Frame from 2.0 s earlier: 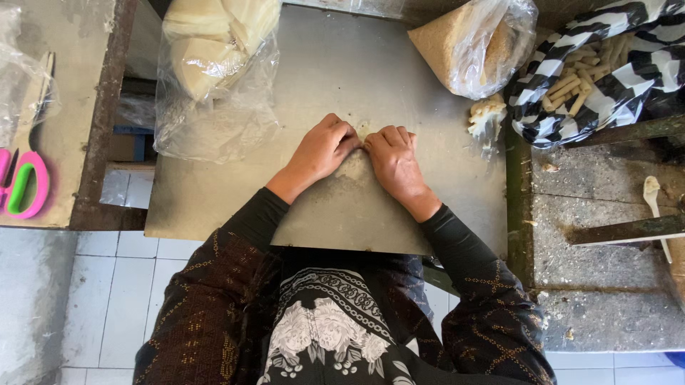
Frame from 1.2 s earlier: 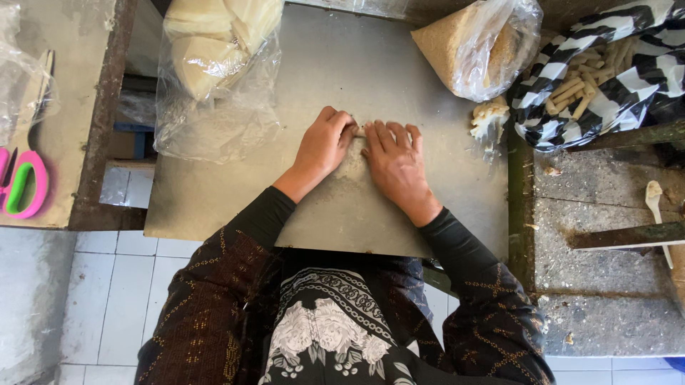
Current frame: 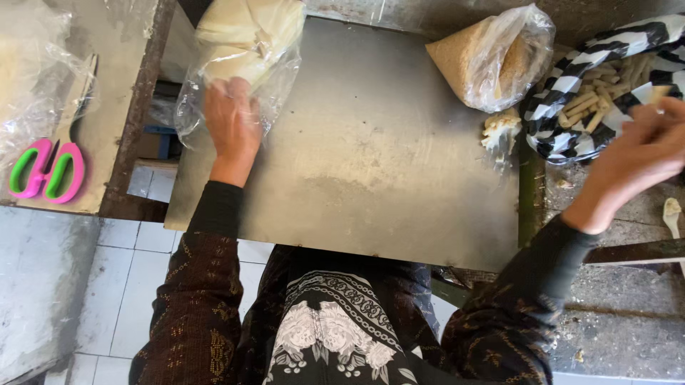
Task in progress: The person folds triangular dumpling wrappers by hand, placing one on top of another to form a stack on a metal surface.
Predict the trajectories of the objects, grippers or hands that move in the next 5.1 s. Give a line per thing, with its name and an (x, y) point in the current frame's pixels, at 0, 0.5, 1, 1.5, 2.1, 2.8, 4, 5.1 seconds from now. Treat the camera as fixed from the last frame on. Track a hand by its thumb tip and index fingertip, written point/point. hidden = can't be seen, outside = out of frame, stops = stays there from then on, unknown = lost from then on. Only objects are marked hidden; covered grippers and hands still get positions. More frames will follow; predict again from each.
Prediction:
stack of triangular wrappers: hidden hidden hidden (239, 110) (355, 116) (371, 174) (364, 138) (362, 143)
left hand: (253, 99)/(242, 90) (237, 90)/(227, 69) (223, 80)/(217, 72) (222, 101)/(218, 89) (363, 137)/(372, 129) (364, 179)/(348, 159) (346, 127)/(358, 133) (353, 150)/(357, 134)
right hand: (657, 110)/(656, 101) (663, 89)/(670, 81) (508, 85)/(499, 82) (435, 107)/(436, 98) (442, 100)/(442, 96) (392, 153)/(396, 153) (366, 162)/(367, 146) (370, 152)/(368, 147)

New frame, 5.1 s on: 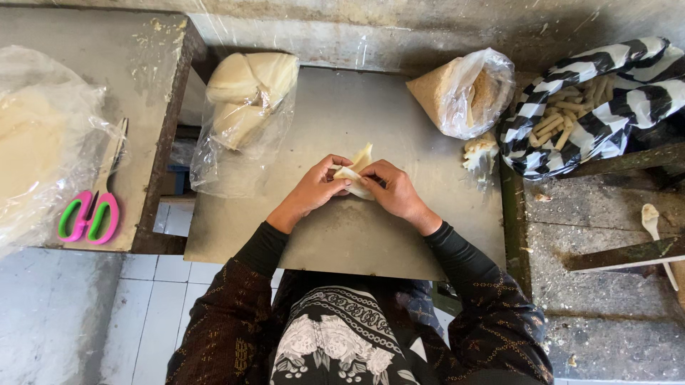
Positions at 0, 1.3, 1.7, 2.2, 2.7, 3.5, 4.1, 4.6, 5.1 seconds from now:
stack of triangular wrappers: (356, 173) (328, 189) (320, 199) (318, 200) (317, 200) (314, 195) (317, 198) (317, 197) (322, 207)
thin triangular wrapper: hidden (362, 159) (352, 56) (316, 87) (308, 98) (294, 96) stops
left hand: (349, 180)/(351, 165) (316, 187)/(310, 178) (307, 203)/(299, 196) (306, 201)/(299, 195) (300, 199)/(298, 195) (313, 216)/(304, 197) stops
right hand: (364, 181)/(362, 176) (375, 149)/(371, 150) (355, 73)/(354, 68) (324, 106)/(322, 103) (322, 119)/(317, 101) (318, 216)/(316, 202) (323, 210)/(319, 203) (324, 210)/(320, 204) (341, 171)/(338, 171)

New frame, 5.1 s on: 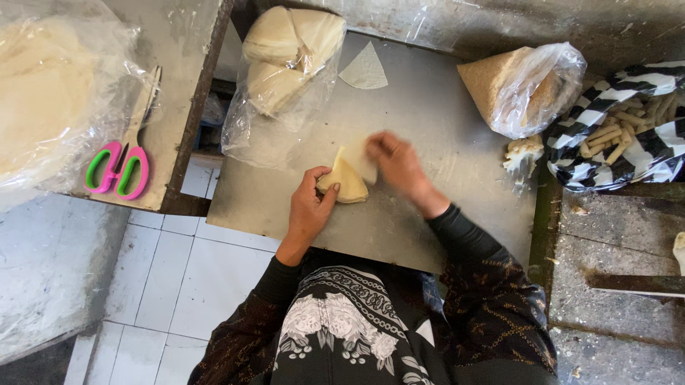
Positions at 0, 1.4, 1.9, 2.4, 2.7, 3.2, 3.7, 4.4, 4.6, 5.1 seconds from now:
stack of triangular wrappers: (347, 182) (347, 175) (339, 170) stops
thin triangular wrapper: (362, 158) (360, 69) (365, 74) stops
right hand: (371, 147)/(367, 146) (358, 88)/(353, 72) (345, 196)/(343, 179) (348, 190)/(346, 178) (349, 188)/(345, 178) (348, 184)/(347, 178) (346, 187)/(346, 183) (349, 183)/(346, 180) (348, 184)/(345, 182) (350, 192)/(348, 185)

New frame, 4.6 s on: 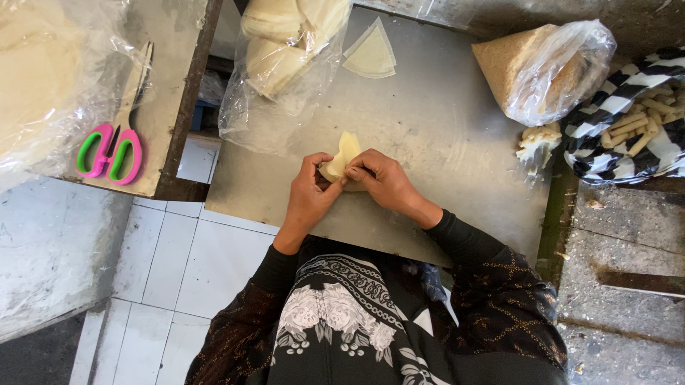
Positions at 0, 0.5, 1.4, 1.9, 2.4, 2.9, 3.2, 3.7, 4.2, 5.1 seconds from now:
left hand: (344, 179)/(330, 157) (343, 179)/(330, 156) (340, 179)/(336, 161) (339, 175)/(336, 165) (340, 176)/(336, 165) (341, 172)/(335, 168) stops

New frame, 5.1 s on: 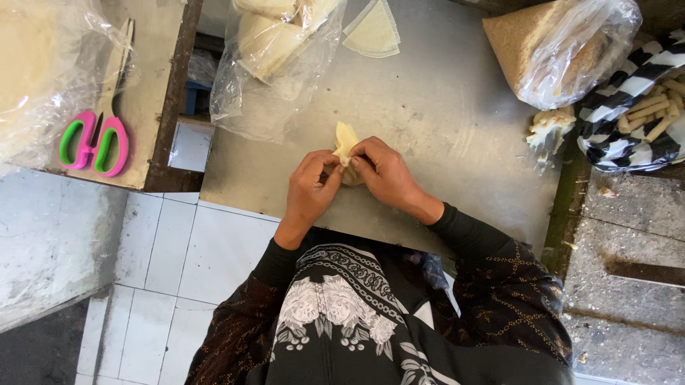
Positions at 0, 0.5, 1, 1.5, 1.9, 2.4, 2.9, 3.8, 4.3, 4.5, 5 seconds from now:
thin triangular wrapper: hidden hidden (403, 59) (366, 26) (367, 24) (366, 27) (369, 42) (369, 42) hidden hidden hidden
thin triangular wrapper: hidden hidden hidden hidden hidden hidden hidden (389, 116) (363, 38) (361, 34) (367, 34)
right hand: (355, 161)/(354, 156) (347, 171)/(349, 154) (410, 53)/(411, 50) (373, 49)/(370, 44) (366, 55)/(362, 46) (359, 58)/(358, 51) (354, 134)/(357, 125) (392, 99)/(393, 95) (369, 47)/(372, 41) (357, 53)/(360, 47) (356, 61)/(355, 54)

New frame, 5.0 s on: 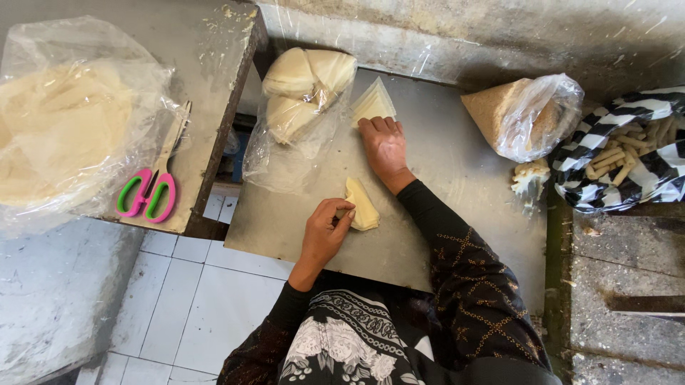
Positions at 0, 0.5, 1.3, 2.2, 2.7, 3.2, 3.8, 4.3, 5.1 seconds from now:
thin triangular wrapper: (374, 110) (373, 112) (374, 124) (374, 124) hidden hidden hidden hidden hidden
thin triangular wrapper: hidden hidden hidden (404, 101) (371, 120) (372, 124) (375, 135) stops
right hand: (364, 131)/(363, 125) (359, 133)/(361, 129) (355, 219)/(359, 203) (405, 109)/(404, 106) (373, 141)/(370, 134) (363, 143)/(367, 137) (360, 227)/(359, 206) (361, 217)/(362, 206) (365, 215)/(358, 208)

